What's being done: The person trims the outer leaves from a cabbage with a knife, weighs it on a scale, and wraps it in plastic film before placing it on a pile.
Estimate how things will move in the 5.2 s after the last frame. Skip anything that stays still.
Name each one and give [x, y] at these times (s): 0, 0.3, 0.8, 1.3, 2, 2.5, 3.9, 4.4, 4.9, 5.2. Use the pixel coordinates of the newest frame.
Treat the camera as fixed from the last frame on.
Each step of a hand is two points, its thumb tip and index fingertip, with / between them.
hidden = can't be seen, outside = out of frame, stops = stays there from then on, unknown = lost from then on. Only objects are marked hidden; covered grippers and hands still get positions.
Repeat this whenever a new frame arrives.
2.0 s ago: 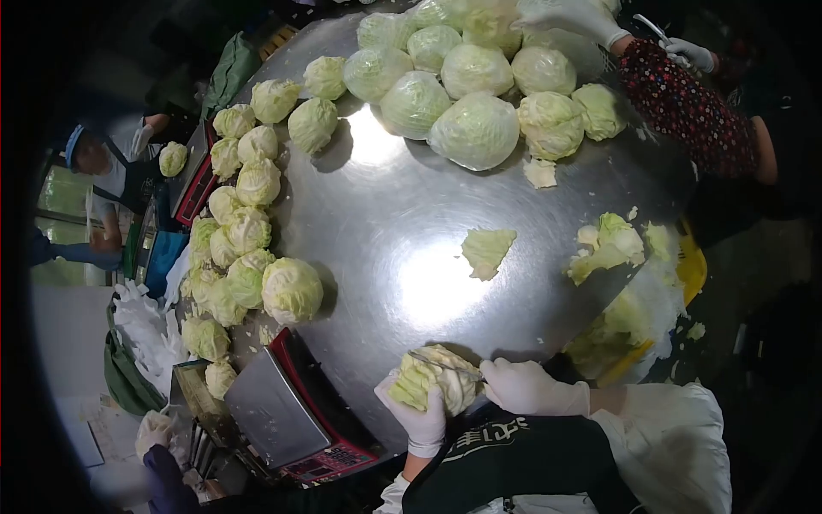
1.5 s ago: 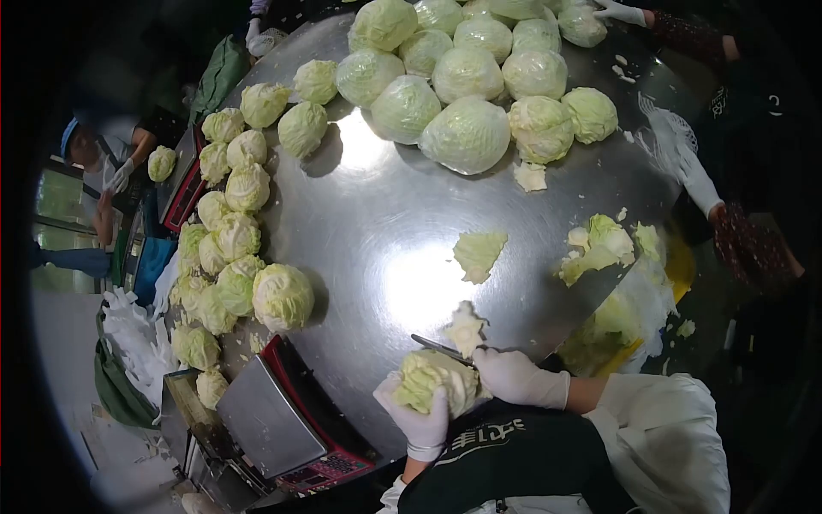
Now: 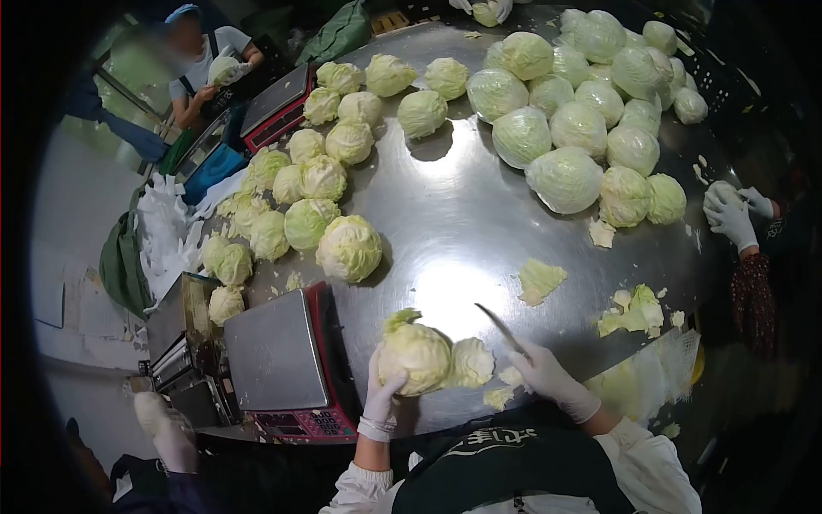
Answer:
knife: [502, 330] [452, 318] [462, 337] [462, 339] [487, 330] [458, 319] [474, 358] [445, 340] [460, 336] [505, 320]
pale green cabbage: [415, 359] [445, 357] [455, 353] [455, 353] [441, 365] [450, 371] [455, 371] [454, 365] [459, 361] [463, 359]
left hand: [401, 371]/[391, 342] [444, 374]/[414, 331] [467, 360]/[429, 328] [466, 358]/[431, 328] [462, 378]/[414, 344] [471, 394]/[436, 347] [413, 360]/[454, 353] [419, 354]/[461, 348] [421, 349]/[463, 345] [424, 349]/[461, 347]
right hand: [508, 357]/[502, 340] [475, 347]/[473, 313] [487, 348]/[476, 320] [488, 349]/[474, 323] [502, 353]/[502, 317] [471, 349]/[465, 329] [466, 389]/[463, 345] [469, 379]/[467, 344] [479, 360]/[475, 329] [498, 334]/[498, 326]

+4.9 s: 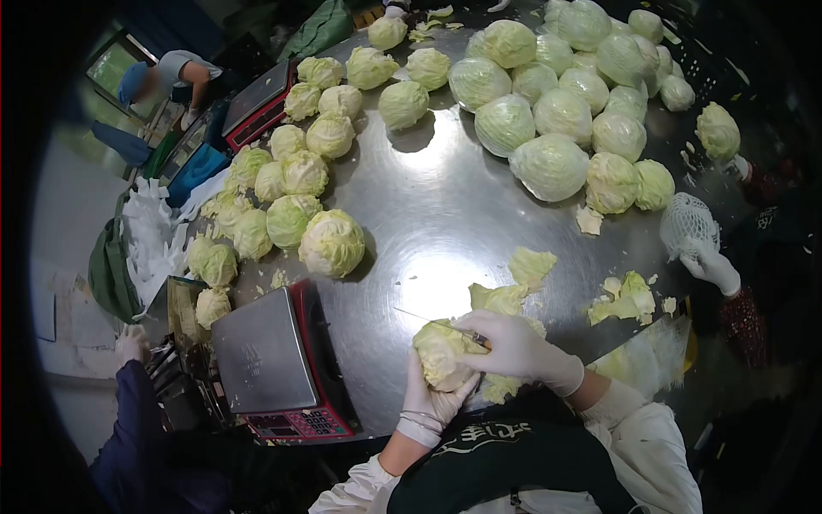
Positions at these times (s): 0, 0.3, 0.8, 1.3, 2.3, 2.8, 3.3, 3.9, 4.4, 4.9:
knife: [447, 329] [493, 310] [452, 345] [505, 249] [477, 306] [428, 322] [561, 308] [509, 371] [592, 369] [626, 348]
pale green cabbage: [447, 355] [451, 353] [446, 352] [448, 357] [393, 360] [407, 354] [363, 336] [238, 218] [275, 226] [275, 226]
pale green cabbage: [611, 182] [611, 182] [611, 182] [611, 182] [611, 182] [611, 182] [611, 182] [611, 182] [611, 182] [595, 249]
left hand: [408, 344]/[451, 337] [411, 343]/[449, 339] [408, 341]/[449, 337] [407, 348]/[444, 347] [396, 386]/[364, 336] [408, 367]/[376, 326] [317, 342]/[364, 313] [210, 212]/[232, 204] [540, 227]/[533, 164] [579, 281]/[597, 220]
right hand: [468, 353]/[463, 321] [486, 326]/[486, 317] [485, 351]/[464, 327] [515, 288]/[506, 266] [471, 317]/[473, 306] [448, 341]/[444, 322] [561, 336]/[560, 326] [514, 412]/[511, 401] [586, 393]/[587, 384] [613, 388]/[608, 378]

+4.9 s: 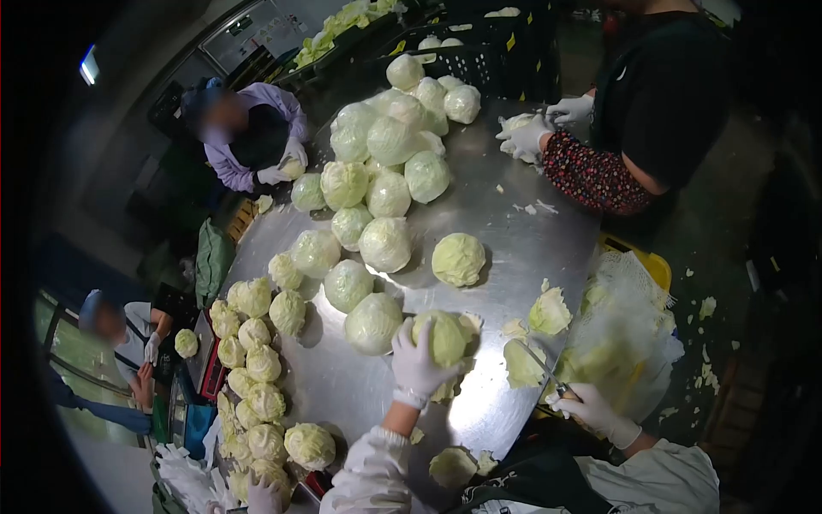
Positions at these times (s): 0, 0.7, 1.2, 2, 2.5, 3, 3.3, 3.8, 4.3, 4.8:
knife: [545, 369] [419, 423] [432, 440] [428, 413] [412, 457] [414, 448] [427, 414] [468, 396] [405, 471] [403, 456]
pale green cabbage: [439, 339] [422, 449] [428, 441] [407, 482] [433, 460] [437, 458] [440, 461] [409, 495] [423, 477] [413, 458]
bunch of loose cabbage leaves: hidden hidden hidden [417, 431] [396, 397] [396, 397] [396, 397] [417, 417] [398, 401] [398, 401]
left hand: [456, 363]/[426, 318] [433, 466]/[385, 453] [442, 448]/[394, 438] [392, 495]/[385, 480] [451, 463]/[401, 456] [457, 460]/[408, 453] [458, 467]/[405, 456] [409, 509]/[378, 486] [393, 493]/[429, 476] [428, 467]/[381, 460]
right hand: [556, 406]/[551, 400] [447, 442]/[444, 430] [470, 457]/[448, 437] [438, 424]/[426, 409] [442, 460]/[425, 434] [444, 456]/[430, 440] [446, 431]/[445, 423] [466, 403]/[459, 390] [431, 474]/[415, 453] [422, 459]/[410, 433]

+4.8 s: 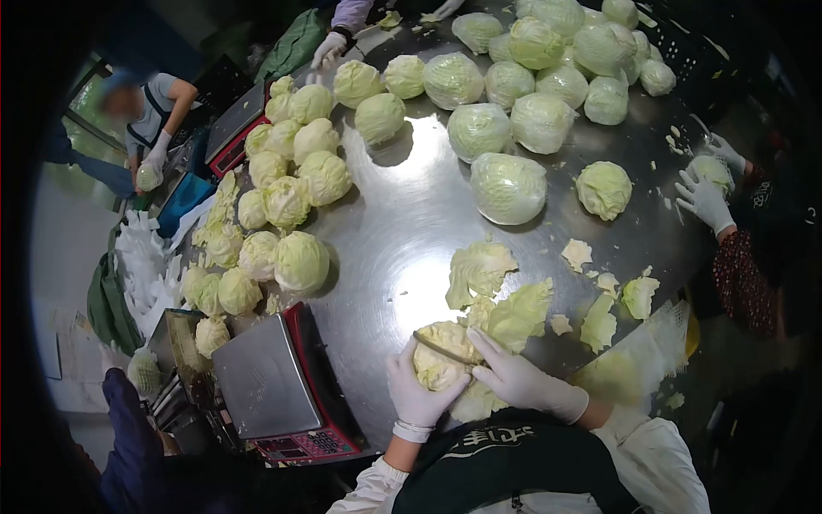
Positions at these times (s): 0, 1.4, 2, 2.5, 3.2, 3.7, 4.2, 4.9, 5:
knife: [450, 352] [462, 302] [475, 383] [489, 327] [443, 342] [492, 304] [471, 319] [494, 306] [476, 315]
pale green cabbage: [443, 356] [445, 359] [447, 369] [457, 369] [459, 379] [420, 395] [407, 397] [405, 386] [405, 381]
left hand: [466, 379]/[413, 342] [464, 383]/[413, 352] [460, 388]/[418, 348] [473, 389]/[438, 347] [476, 400]/[450, 356] [442, 424]/[392, 382] [414, 413]/[377, 373] [380, 394]/[395, 355] [362, 378]/[406, 353]
right hand: [475, 368]/[472, 329] [481, 323]/[471, 307] [516, 389]/[509, 345] [503, 352]/[499, 320] [471, 359]/[474, 345] [511, 340]/[516, 322] [475, 358]/[477, 345] [507, 337]/[505, 315] [491, 346]/[488, 315]

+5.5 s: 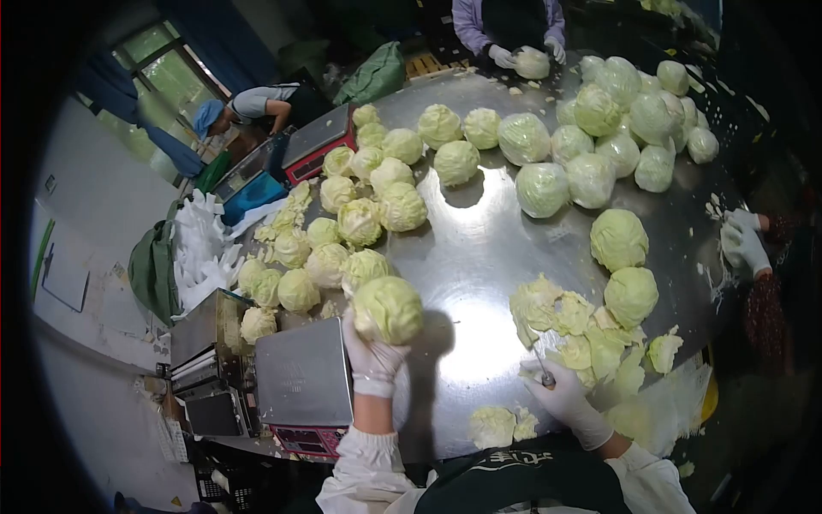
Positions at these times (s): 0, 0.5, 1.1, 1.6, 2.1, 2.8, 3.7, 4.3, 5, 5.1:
knife: [539, 362] [525, 396] [526, 307] [642, 375] [669, 397] [549, 388] [539, 414] [506, 378] [504, 385] [530, 374]
pale green cabbage: [387, 311] [321, 233] [320, 222] stops
pale green cabbage: [631, 296] [631, 296] [631, 296] [631, 296] [633, 298] [502, 391] [501, 410] [485, 414] [490, 403] [491, 403]
bunch of loose cabbage leaves: [574, 334] [574, 334] [582, 347] [650, 398] [637, 407] hidden hidden hidden hidden hidden
loose cabbage leaf: [493, 425] [493, 425] [505, 427] [612, 414] hidden hidden hidden hidden hidden hidden
left hand: [347, 308]/[383, 293] [291, 231]/[314, 227] [496, 437]/[501, 401] [603, 404]/[611, 376] [659, 322]/[640, 277] [514, 395]/[479, 360] [515, 409]/[500, 386] [492, 427]/[470, 395] [506, 403]/[474, 385] [506, 404]/[475, 386]
right hand: [525, 384]/[523, 368] [519, 428]/[515, 418] [547, 323]/[545, 307] [643, 395]/[649, 380] [659, 411]/[666, 401] [550, 398]/[551, 376] [549, 435]/[552, 422] [523, 407]/[519, 387] [526, 406]/[527, 375] [533, 393]/[532, 370]

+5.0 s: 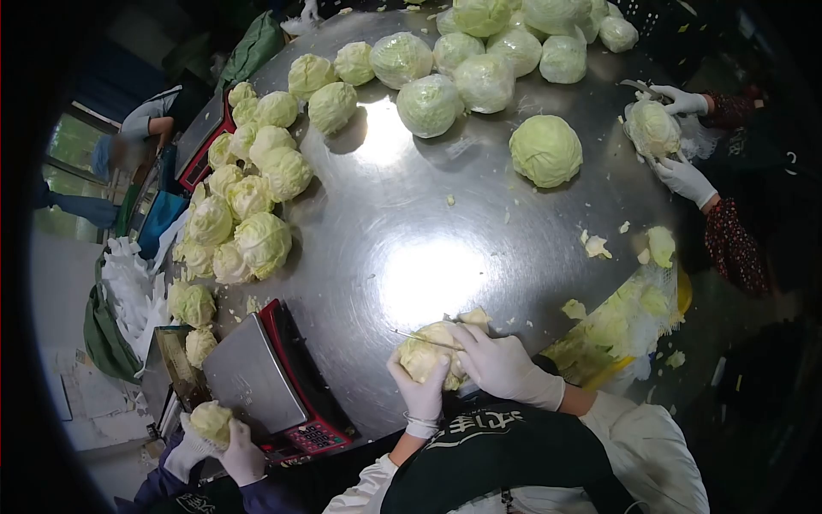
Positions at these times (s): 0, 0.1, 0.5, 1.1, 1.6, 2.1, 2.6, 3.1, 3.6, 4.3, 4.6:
knife: [432, 341] [459, 319] [547, 244] [442, 329] [451, 323] [467, 321] [463, 370] [436, 285] [421, 363] [422, 327] [456, 297]
pale green cabbage: [434, 356] [436, 356] [416, 371] [438, 346] [444, 343] [411, 365] [436, 359] [436, 367] [403, 387] [428, 374] [438, 371]
left hand: [444, 357]/[405, 345] [445, 358]/[406, 345] [389, 385]/[401, 344] [454, 360]/[414, 324] [461, 352]/[421, 326] [416, 372]/[382, 342] [458, 370]/[413, 341] [456, 386]/[412, 346] [421, 402]/[379, 372] [394, 374]/[423, 349] [396, 361]/[441, 349]
right hand: [464, 357]/[454, 322] [469, 340]/[461, 313] [555, 274]/[555, 259] [462, 359]/[461, 312] [472, 328]/[466, 304] [493, 335]/[486, 317] [506, 369]/[492, 341] [453, 326]/[454, 309] [427, 382]/[414, 341] [440, 365]/[437, 330] [458, 347]/[460, 333]

